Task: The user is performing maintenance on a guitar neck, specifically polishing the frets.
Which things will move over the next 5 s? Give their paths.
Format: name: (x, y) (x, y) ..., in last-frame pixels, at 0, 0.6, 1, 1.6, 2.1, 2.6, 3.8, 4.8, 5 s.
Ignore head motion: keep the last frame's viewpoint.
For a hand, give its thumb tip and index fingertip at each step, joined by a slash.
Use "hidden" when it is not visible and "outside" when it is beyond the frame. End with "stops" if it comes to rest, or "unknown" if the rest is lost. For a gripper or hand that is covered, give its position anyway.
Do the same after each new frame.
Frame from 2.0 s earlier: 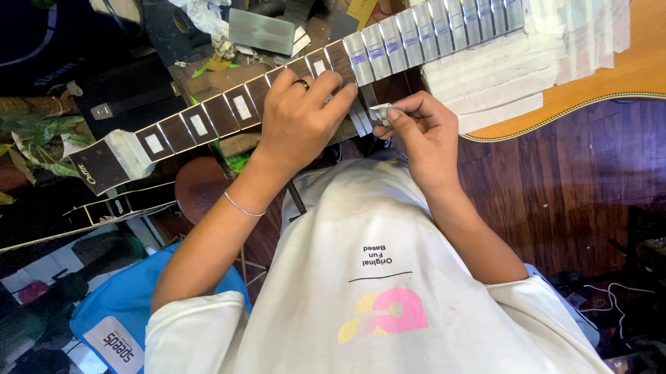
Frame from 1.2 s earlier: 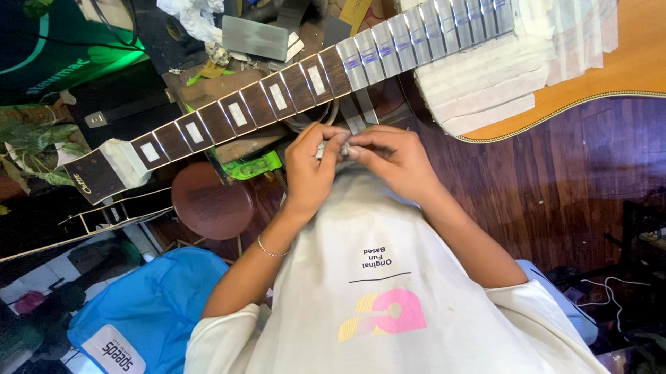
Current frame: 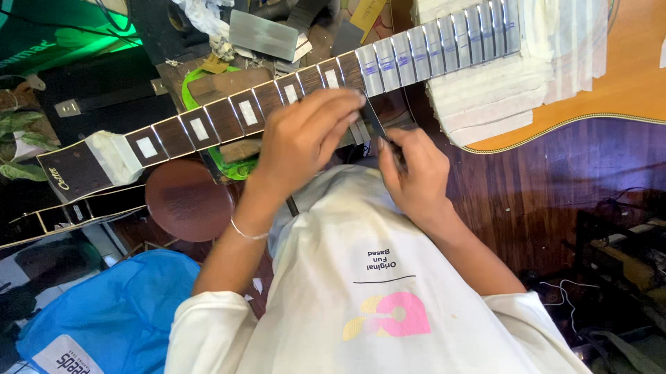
small dark metal fret file: (376, 122) (370, 103) stops
left hand: (355, 113)/(364, 102) (356, 71)/(367, 65) (353, 70)/(362, 65) (352, 70)/(359, 68) stops
right hand: (386, 143)/(387, 135) (373, 115)/(376, 108) (370, 114)/(375, 111) stops

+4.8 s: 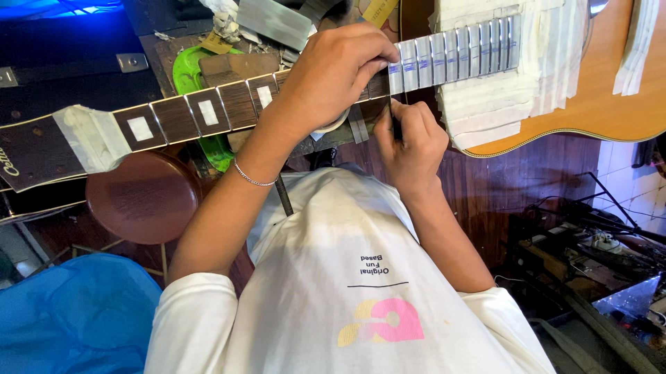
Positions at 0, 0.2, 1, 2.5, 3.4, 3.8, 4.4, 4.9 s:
small dark metal fret file: (392, 108) (391, 103) (407, 116) (399, 111) (396, 112) (402, 116) (419, 128) (396, 121)
left hand: (379, 64)/(393, 60) (382, 65)/(394, 61) (370, 68)/(375, 65) (393, 107)/(396, 101) (390, 108)/(394, 101) (391, 112)/(394, 103) (391, 95)/(397, 97) (383, 101)/(389, 109)
right hand: (390, 109)/(395, 112) (392, 109)/(396, 113) (408, 128)/(409, 126) (396, 121)/(403, 95) (394, 120)/(399, 93) (396, 126)/(402, 100) (416, 137)/(423, 115) (393, 129)/(397, 111)

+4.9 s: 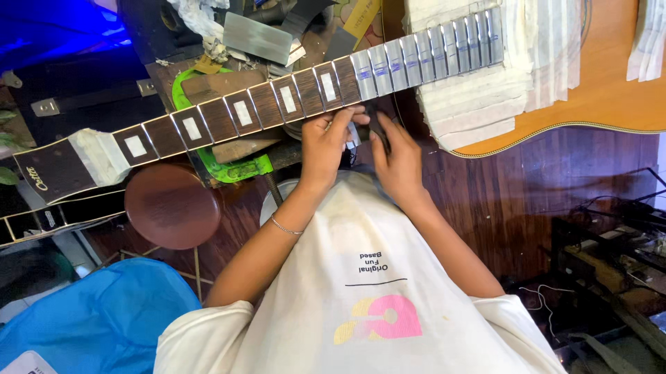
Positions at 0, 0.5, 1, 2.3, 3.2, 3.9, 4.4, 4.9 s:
left hand: (356, 106)/(365, 114) (366, 107)/(366, 111) (369, 97)/(371, 106) (361, 100)/(368, 109) (362, 100)/(368, 109) (363, 102)/(365, 109) (363, 102)/(364, 112) (386, 115)/(391, 112)
right hand: (375, 133)/(377, 114) (364, 127)/(373, 108) (372, 140)/(369, 117) (333, 37)/(340, 53) (337, 31)/(326, 51) (358, 41)/(333, 44) (360, 42)/(357, 31) (421, 33)/(420, 19)

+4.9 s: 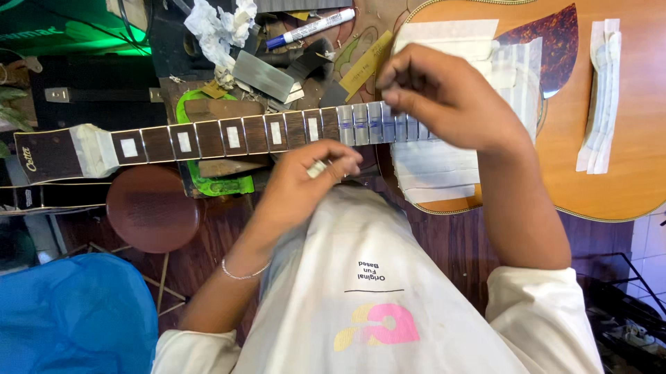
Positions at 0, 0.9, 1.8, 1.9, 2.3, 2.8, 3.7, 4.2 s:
narrow strip of masking tape: (344, 125) (344, 125) (345, 125) (343, 125) (345, 124) (346, 132) (350, 126) (360, 123)
left hand: (352, 160)/(358, 158) (349, 114)/(356, 108) (345, 101)/(337, 104) (347, 96)/(335, 99) (347, 107)/(341, 101) (345, 94)/(326, 105) (356, 96)/(348, 102) (360, 151)/(354, 157)
right hand: (386, 100)/(386, 90) (387, 182)/(386, 177) (391, 180)/(388, 176) stops

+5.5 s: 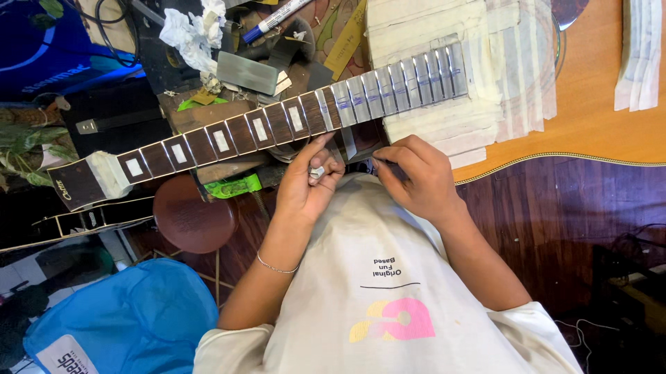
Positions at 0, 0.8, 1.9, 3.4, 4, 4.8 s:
crumpled wad of masking tape: (316, 173) (333, 165) (313, 152) hidden hidden (318, 177)
narrow strip of masking tape: (331, 108) (324, 110) (325, 109) (309, 79) hidden hidden
left hand: (325, 141)/(332, 132) (332, 134)/(328, 147) (324, 132)/(325, 134) (280, 64)/(289, 71) (288, 75)/(310, 62) (344, 164)/(354, 151)
right hand: (377, 158)/(376, 154) (378, 159)/(375, 154) (382, 162)/(379, 157) (382, 160)/(382, 157) (383, 157)/(382, 150) (364, 173)/(346, 162)

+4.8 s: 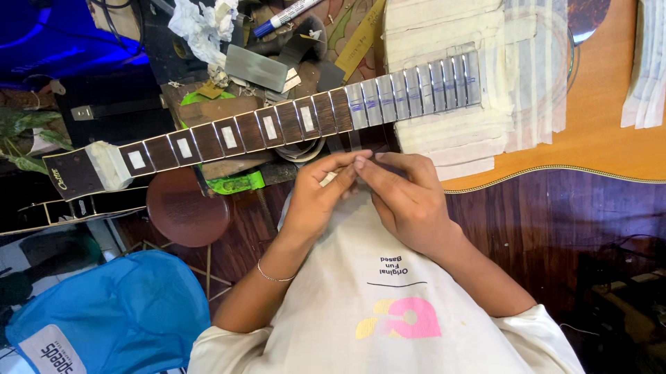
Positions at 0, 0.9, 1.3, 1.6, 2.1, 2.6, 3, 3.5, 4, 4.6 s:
crumpled wad of masking tape: (328, 179) (343, 170) (346, 168) (352, 163) (358, 166) (358, 162) (359, 160) (360, 156) (342, 163) (346, 180)
left hand: (356, 168)/(366, 154) (359, 142)/(360, 135) (355, 137)/(359, 131) (356, 131)/(360, 135) (362, 131)/(364, 134) (363, 125)/(363, 128) (357, 132)/(355, 131) (359, 134)/(362, 138) (360, 141)/(363, 140) (360, 154)/(361, 150)
right hand: (376, 177)/(359, 166) (380, 164)/(375, 154) (380, 164)/(376, 157) (382, 165)/(376, 158) (385, 167)/(380, 159) (391, 173)/(383, 165) (392, 178)/(383, 172) stops

